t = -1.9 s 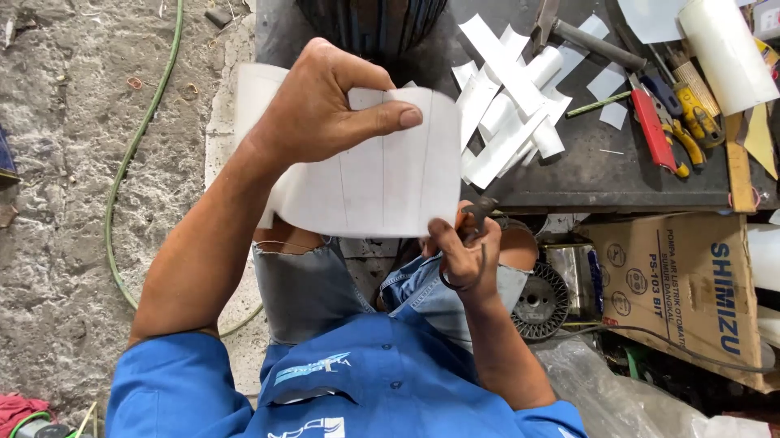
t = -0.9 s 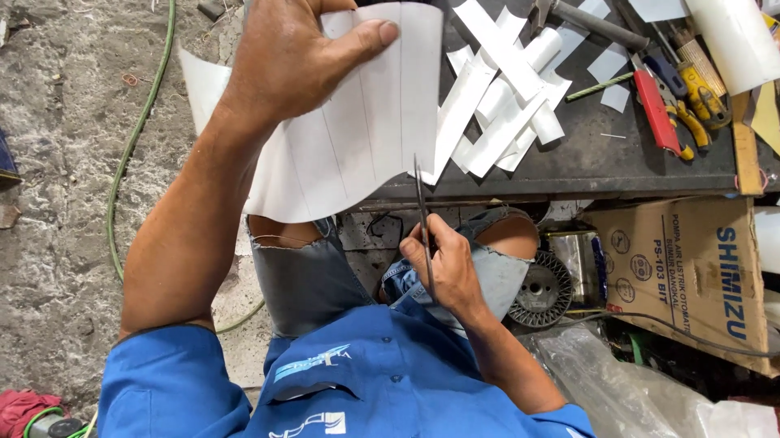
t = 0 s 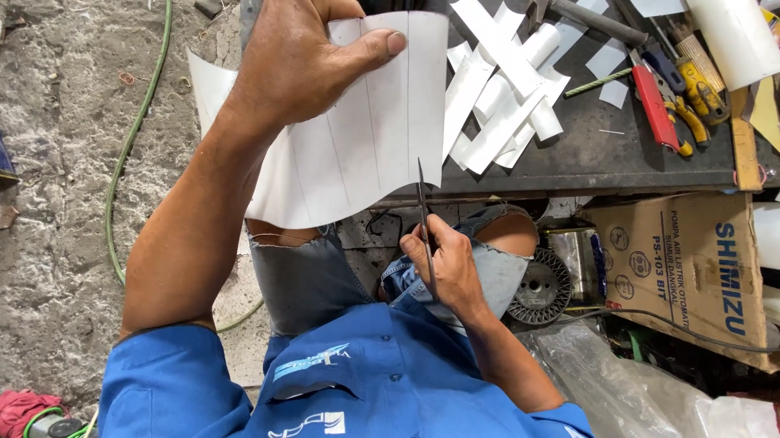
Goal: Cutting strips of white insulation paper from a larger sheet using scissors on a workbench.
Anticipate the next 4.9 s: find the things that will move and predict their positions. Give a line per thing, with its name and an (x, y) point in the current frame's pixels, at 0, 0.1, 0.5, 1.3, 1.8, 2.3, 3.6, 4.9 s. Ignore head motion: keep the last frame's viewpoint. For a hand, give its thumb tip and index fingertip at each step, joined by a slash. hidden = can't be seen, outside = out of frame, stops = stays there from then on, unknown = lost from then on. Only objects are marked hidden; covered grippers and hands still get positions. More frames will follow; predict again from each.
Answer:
large lined white insulation paper sheet: (344, 136) (346, 136) (348, 137) (352, 137) (351, 137) (351, 141) (363, 161) (368, 179)
dark metal scissors with orange handle: (424, 213) (425, 215) (418, 217) (419, 214) (419, 214) (423, 215) (430, 207) (438, 204)
left hand: (401, 33)/(336, 62) (401, 31)/(350, 56) (395, 32)/outside (399, 35)/(375, 30) (401, 33)/(375, 34) (405, 36)/(340, 69) (427, 67)/(366, 101) (443, 97)/(417, 122)
right hand: (402, 236)/(415, 251) (403, 238)/(412, 252) (398, 242)/(409, 255) (397, 241)/(410, 254) (396, 242)/(409, 254) (400, 234)/(416, 253) (408, 219)/(437, 245) (421, 225)/(441, 245)

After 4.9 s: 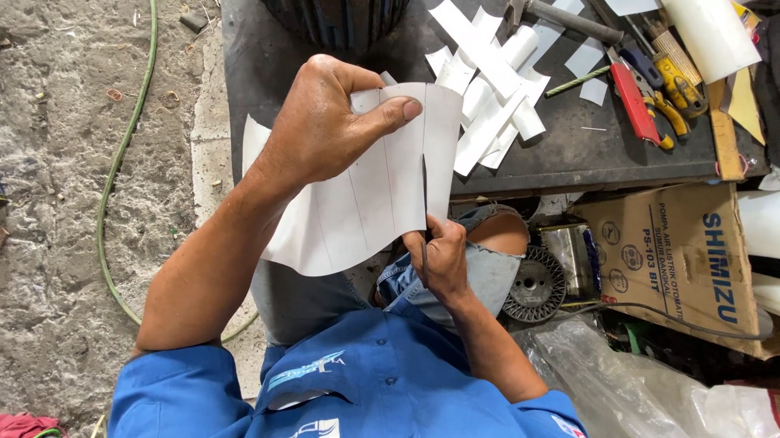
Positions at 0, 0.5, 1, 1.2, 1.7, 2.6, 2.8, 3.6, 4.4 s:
large lined white insulation paper sheet: (351, 189) (353, 194) (356, 206) (357, 207) (279, 165) (357, 199) (356, 200) (362, 207) (362, 202)
dark metal scissors with orange handle: (425, 209) (430, 201) (434, 189) (435, 191) (427, 205) (449, 200) (445, 188) (447, 174) (449, 168)
left hand: (420, 105)/(397, 131) (425, 113)/(354, 134) (430, 128)/(374, 155) (432, 129)/(385, 155) (419, 108)/(369, 132) (427, 108)/(403, 141) (433, 112)/(404, 136) (444, 132)/(414, 151) (441, 126)/(405, 146)
right hand: (410, 231)/(430, 250) (408, 222)/(432, 241) (429, 224)/(445, 230) (426, 223)/(450, 218) (428, 216)/(406, 237) (435, 214)/(432, 217) (427, 202)/(427, 211) (418, 200)/(423, 205) (427, 189)/(433, 203)

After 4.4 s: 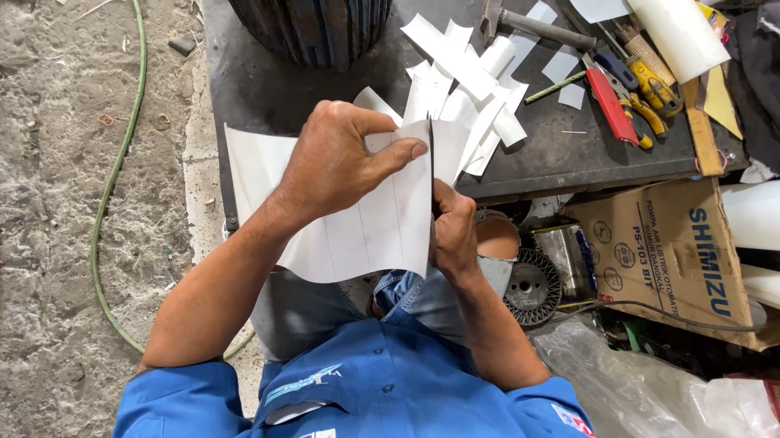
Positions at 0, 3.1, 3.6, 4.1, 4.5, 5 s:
large lined white insulation paper sheet: (347, 217) hidden hidden (319, 162) (322, 168) (324, 181)
dark metal scissors with orange handle: (433, 179) (396, 227) (395, 228) (397, 228) (399, 226) (405, 221)
right hand: (413, 199)/(420, 214) (377, 258)/(393, 269) (377, 258)/(393, 269) (380, 250)/(406, 268) (381, 246)/(410, 266) (384, 236)/(413, 258)

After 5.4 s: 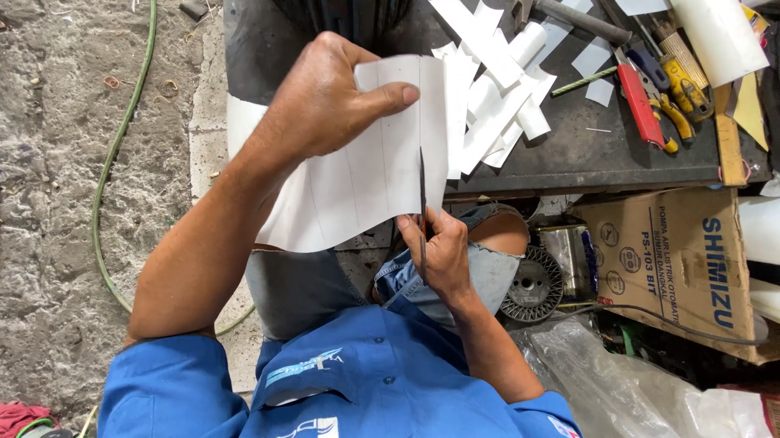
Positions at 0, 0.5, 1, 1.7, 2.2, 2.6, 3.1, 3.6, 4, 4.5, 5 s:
large lined white insulation paper sheet: (347, 168) (349, 177) (349, 177) (284, 138) (363, 184) (360, 185) (360, 191) (354, 190) (356, 192) (356, 199) (355, 201)
dark metal scissors with orange handle: (423, 204) (427, 199) (430, 195) (442, 209) (437, 201) (435, 198) (437, 187) (435, 189) (435, 188) (440, 184) (443, 172)
left hand: (416, 90)/(341, 105) (421, 102)/(357, 124) (427, 101)/(357, 124) (438, 138)/(383, 149) (411, 108)/(367, 139) (412, 106)/(383, 139) (422, 107)/(409, 141) (422, 114)/(373, 144) (424, 120)/(377, 151) (427, 128)/(398, 149) (427, 129)/(420, 135)
right hand: (402, 217)/(423, 242) (409, 212)/(430, 235) (404, 214)/(424, 232) (479, 218)/(412, 243) (429, 225)/(425, 236) (430, 224)/(419, 229) (419, 209)/(414, 216) (418, 206)/(411, 208) (421, 205)/(416, 208) (419, 196)/(418, 210) (425, 187)/(424, 205)

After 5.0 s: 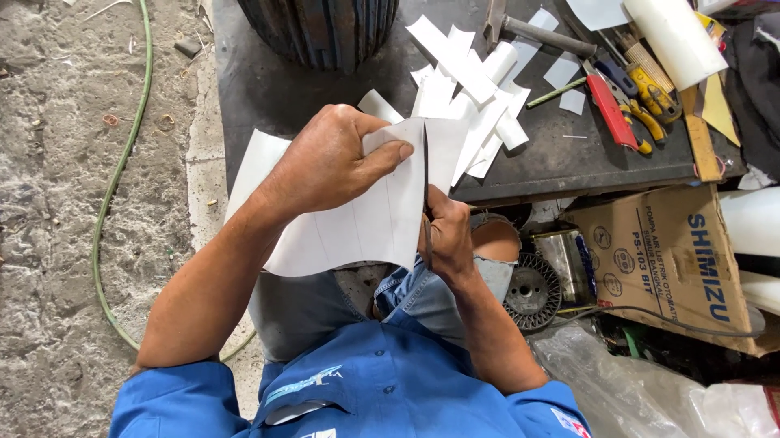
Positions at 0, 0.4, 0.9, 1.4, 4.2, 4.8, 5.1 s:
large lined white insulation paper sheet: (344, 217) (341, 214) (326, 181) (331, 173) (333, 149) (340, 158) (343, 165)
dark metal scissors with orange handle: (427, 185) (428, 173) (442, 134) (443, 177) (396, 224) (403, 222) (406, 216)
left hand: (406, 146)/(401, 152) (406, 144)/(407, 149) (388, 104)/(360, 136) (372, 121)/(339, 109) (371, 70)/(367, 38) (383, 80)/(376, 67) (393, 85)/(351, 111)
right hand: (411, 200)/(412, 218) (410, 186)/(413, 205) (421, 155)/(416, 173) (390, 208)/(417, 217) (378, 246)/(396, 260) (383, 238)/(406, 258) (385, 232)/(414, 256)

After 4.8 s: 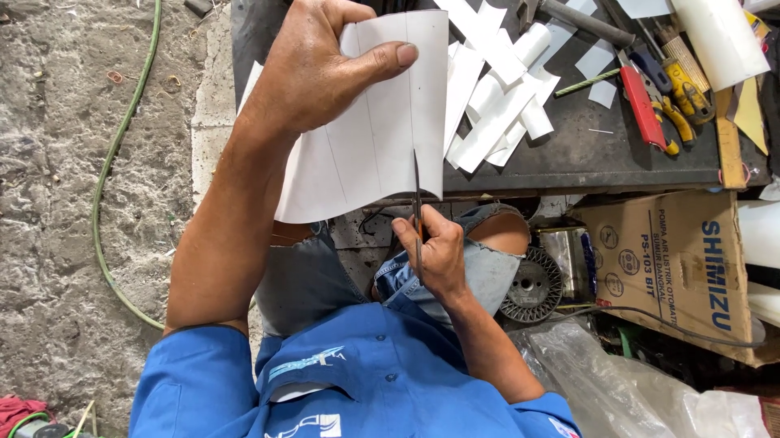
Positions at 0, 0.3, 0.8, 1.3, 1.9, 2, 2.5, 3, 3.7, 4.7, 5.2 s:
large lined white insulation paper sheet: (363, 131) (366, 139) (364, 143) (361, 142) (341, 168) (347, 173) (369, 162) (367, 173) (368, 182) (372, 200) (368, 199)
dark metal scissors with orange handle: (418, 204) (422, 199) (424, 204) (422, 199) (420, 209) (427, 210) (433, 203) (435, 201) (437, 193) (445, 186) (442, 174)
left hand: (419, 48)/(411, 34) (427, 55)/(380, 81) (429, 62)/(385, 88) (426, 62)/(366, 86) (444, 122)/(369, 119) (446, 106)/(372, 121) (422, 88)/(372, 113) (435, 110)/(375, 124) (438, 120)/(382, 137) (438, 140)/(430, 154) (437, 137)/(429, 153)
right hand: (396, 220)/(417, 242) (399, 214)/(426, 240) (401, 219)/(415, 238) (399, 211)/(421, 236) (411, 232)/(403, 243) (414, 228)/(404, 229) (407, 216)/(428, 237) (410, 212)/(434, 230) (422, 205)/(440, 230) (433, 208)/(459, 205) (448, 188)/(463, 193)

